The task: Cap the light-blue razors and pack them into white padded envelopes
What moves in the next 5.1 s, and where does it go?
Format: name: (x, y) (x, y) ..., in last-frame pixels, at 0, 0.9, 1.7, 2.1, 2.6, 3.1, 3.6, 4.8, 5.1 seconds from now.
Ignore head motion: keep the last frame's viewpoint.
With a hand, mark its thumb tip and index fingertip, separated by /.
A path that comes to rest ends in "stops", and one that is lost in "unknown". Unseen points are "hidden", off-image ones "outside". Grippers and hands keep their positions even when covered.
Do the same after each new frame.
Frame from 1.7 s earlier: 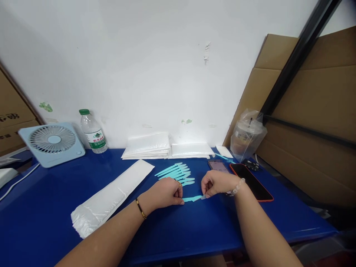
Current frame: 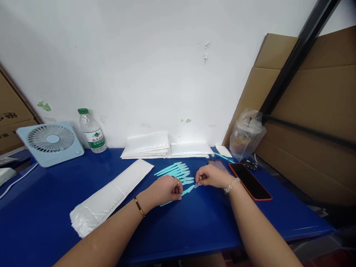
white padded envelope: (111, 197) (111, 197) (111, 197) (111, 197) (111, 197) (117, 197) (185, 199) (154, 187) (153, 189)
bunch of light-blue razors: (176, 172) (176, 172) (176, 172) (185, 180) (181, 182) (196, 155) (194, 158) (198, 151) (198, 154)
left hand: (182, 199)/(181, 197) (181, 197)/(181, 195) (182, 197)/(182, 182) (178, 190)/(178, 182) (173, 185)/(175, 184) (148, 170)/(145, 155) (154, 233)/(155, 191) (163, 170)/(176, 178) (160, 170)/(177, 177)
right hand: (200, 185)/(198, 185) (201, 182)/(200, 183) (193, 191)/(190, 185) (192, 194)/(182, 167) (190, 184)/(187, 180) (187, 165)/(185, 167) (188, 167)/(188, 167) (207, 157)/(202, 151) (210, 157)/(203, 151)

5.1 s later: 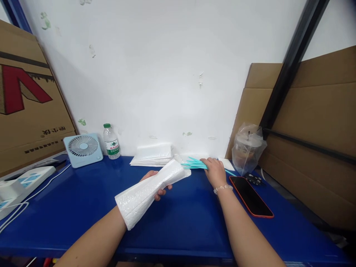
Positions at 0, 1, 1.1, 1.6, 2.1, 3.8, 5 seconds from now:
white padded envelope: (152, 191) (155, 194) (155, 192) (140, 194) (133, 192) (189, 158) (190, 158)
white padded envelope: (152, 152) (152, 152) (152, 152) (152, 152) (152, 152) (152, 152) (144, 158)
bunch of light-blue razors: (195, 164) (193, 173) (192, 172) hidden hidden hidden hidden
left hand: (159, 174)/(173, 182) (162, 175)/(178, 190) (161, 172)/(177, 188) (141, 177)/(163, 178) (131, 177)/(155, 175) (154, 165)/(160, 167) (146, 154)/(145, 147)
right hand: (207, 167)/(201, 161) (199, 165)/(191, 162) (196, 164)/(189, 162) (161, 148)/(158, 151) (164, 138)/(166, 145) (200, 152)/(201, 152) (172, 171)/(165, 171)

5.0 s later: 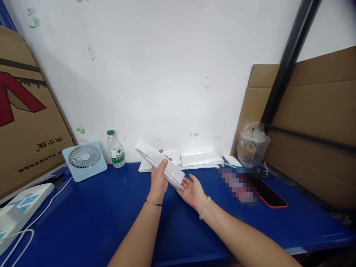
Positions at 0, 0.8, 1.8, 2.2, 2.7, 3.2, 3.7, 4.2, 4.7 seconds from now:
white padded envelope: (160, 163) (139, 157) (135, 200) stops
bunch of light-blue razors: hidden (197, 175) (207, 192) stops
light-blue razor: hidden hidden hidden (195, 183) (186, 177) (190, 176) stops
light-blue razor: hidden hidden hidden hidden (187, 185) (193, 183) (189, 180) (192, 179) hidden
light-blue razor: hidden hidden hidden hidden hidden hidden (193, 189) (197, 186) (198, 182)
left hand: (166, 160)/(161, 152) (152, 157)/(148, 146) (190, 189)/(188, 189) (189, 186)/(185, 187) (181, 179)/(179, 179) (185, 184)/(185, 186) (182, 181)/(181, 181) (188, 186)/(187, 188) (188, 180)/(187, 180)
right hand: (189, 174)/(182, 175) (196, 166)/(194, 176) (199, 176)/(200, 184) (203, 178)/(202, 181) (207, 173)/(208, 175) (202, 179)/(202, 181) (205, 176)/(205, 177) (206, 184)/(207, 184) (213, 186)/(213, 184)

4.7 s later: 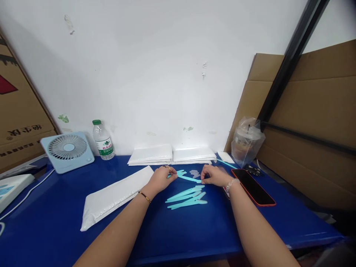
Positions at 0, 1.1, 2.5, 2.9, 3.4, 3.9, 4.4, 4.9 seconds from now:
light-blue razor: (189, 204) (189, 204) (189, 204) (189, 204) (189, 204) (189, 204) (184, 203) (177, 168)
left hand: (176, 176)/(176, 176) (175, 180)/(174, 184) (176, 184)/(179, 178) (181, 184)/(181, 184) (179, 185)/(179, 178) (178, 180)/(178, 182) (187, 200)/(184, 196) (176, 169)/(178, 174)
right hand: (203, 183)/(203, 180) (199, 177)/(200, 177) (197, 191)/(197, 187) (194, 184)/(195, 184) (202, 200)/(200, 193) (199, 179)/(199, 180) (199, 203)/(199, 200) (201, 165)/(198, 163)

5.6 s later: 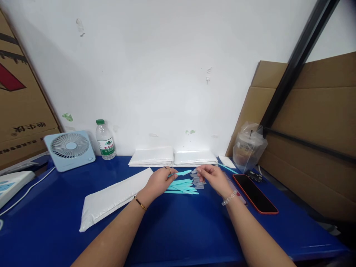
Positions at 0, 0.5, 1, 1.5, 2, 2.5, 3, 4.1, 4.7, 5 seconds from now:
left hand: (177, 175)/(177, 175) (177, 177)/(180, 177) (180, 179)/(182, 177) (177, 177)/(177, 178) (178, 178)/(179, 181) (174, 174)/(176, 172) (175, 181)/(175, 183) (176, 177)/(176, 179) (174, 182)/(174, 184) (174, 183)/(173, 186)
right hand: (199, 169)/(197, 172) (192, 176)/(190, 176) (191, 187)/(190, 189) (202, 187)/(199, 188) (195, 177)/(192, 179) (205, 177)/(201, 177) (202, 176)/(201, 178) (193, 171)/(194, 178) (200, 185)/(198, 187) (199, 181)/(196, 182)

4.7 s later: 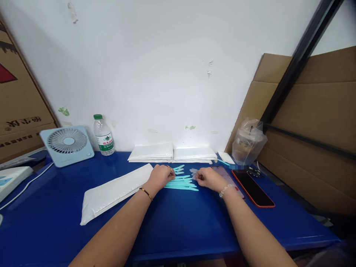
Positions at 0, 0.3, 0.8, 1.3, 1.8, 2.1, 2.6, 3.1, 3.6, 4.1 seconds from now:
clear razor cap: hidden hidden hidden hidden hidden hidden (201, 177) (197, 178) (195, 179) (193, 176)
left hand: (173, 177)/(173, 180) (173, 178)/(173, 181) (174, 173)/(174, 177) (176, 178)/(176, 175) (173, 176)/(175, 176) (176, 179)/(175, 179) (178, 180)/(177, 180) (179, 185)/(176, 185) (177, 179)/(174, 181) (177, 178)/(174, 180)
right hand: (199, 181)/(197, 182) (198, 177)/(195, 177) (197, 174)/(192, 175) (198, 176)/(195, 176) (197, 178)/(196, 179) (196, 176)/(194, 177) (202, 172)/(196, 172) (202, 179)/(201, 179) (197, 179)/(198, 180) (192, 178)/(193, 179)

